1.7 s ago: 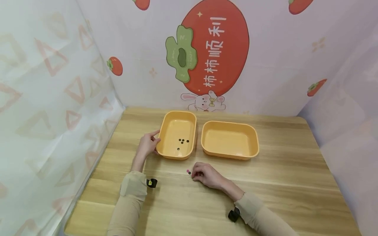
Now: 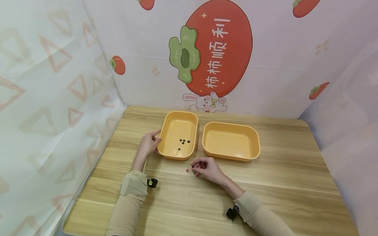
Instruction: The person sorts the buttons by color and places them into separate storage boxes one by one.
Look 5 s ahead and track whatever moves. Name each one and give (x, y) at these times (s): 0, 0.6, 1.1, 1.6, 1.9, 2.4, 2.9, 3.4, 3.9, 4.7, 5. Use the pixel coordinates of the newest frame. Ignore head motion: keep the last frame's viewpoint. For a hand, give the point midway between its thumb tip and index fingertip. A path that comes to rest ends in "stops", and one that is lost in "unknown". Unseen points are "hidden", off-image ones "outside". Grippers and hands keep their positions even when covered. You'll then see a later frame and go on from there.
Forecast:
black button: (193, 167) (193, 151) (187, 140) (181, 139) (182, 148) stops
right hand: (191, 169) (191, 154) (186, 142) (180, 140) (180, 141) (190, 140) (198, 158) (204, 167) (201, 168) stops

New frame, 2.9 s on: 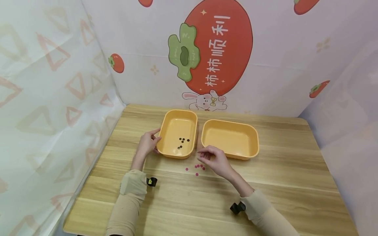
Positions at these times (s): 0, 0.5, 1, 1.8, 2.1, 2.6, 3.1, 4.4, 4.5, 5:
pink button: (198, 166) (198, 166) (198, 166) (200, 166) (200, 166) (202, 162) (205, 162) (220, 141) stops
right hand: (198, 157) (203, 166) (201, 167) (199, 168) (199, 169) (200, 165) (204, 164) (219, 141) stops

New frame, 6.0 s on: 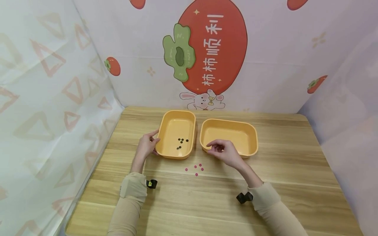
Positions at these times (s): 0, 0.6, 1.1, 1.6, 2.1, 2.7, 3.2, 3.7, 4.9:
pink button: (203, 169) (203, 169) (203, 169) (203, 169) (200, 170) (202, 167) (209, 166) (226, 152) (226, 139)
right hand: (207, 151) (201, 171) (198, 174) (198, 172) (199, 172) (201, 170) (208, 168) (225, 153) (228, 135)

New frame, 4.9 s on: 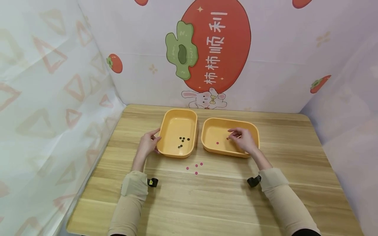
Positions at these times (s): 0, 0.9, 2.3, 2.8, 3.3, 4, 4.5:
pink button: (196, 173) (196, 173) (195, 172) (198, 165) (193, 163) stops
right hand: (230, 134) (199, 169) (194, 174) (197, 169) (202, 170) (196, 166) (199, 165)

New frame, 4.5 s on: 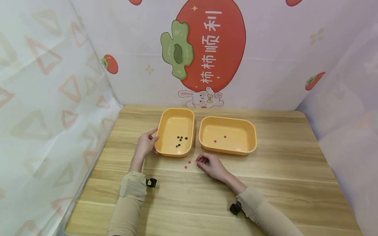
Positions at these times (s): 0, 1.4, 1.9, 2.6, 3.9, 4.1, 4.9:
pink button: (197, 161) (229, 140) (229, 132) hidden (228, 137) stops
right hand: (197, 164) (229, 141) (228, 134) (225, 134) (193, 164) stops

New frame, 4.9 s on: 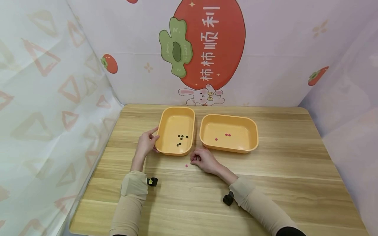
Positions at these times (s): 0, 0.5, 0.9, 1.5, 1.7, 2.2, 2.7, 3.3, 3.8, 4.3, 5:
pink button: (191, 161) (196, 157) (205, 156) (222, 138) (223, 134) (219, 136) stops
pink button: (187, 166) (187, 166) (187, 166) (187, 166) (187, 166) (187, 166) (187, 166) (187, 166) (187, 165) (188, 162) (198, 160)
right hand: (191, 163) (195, 158) (203, 157) (221, 138) (222, 134) (221, 132) (211, 137) (192, 163) (186, 166) (187, 165) (196, 162)

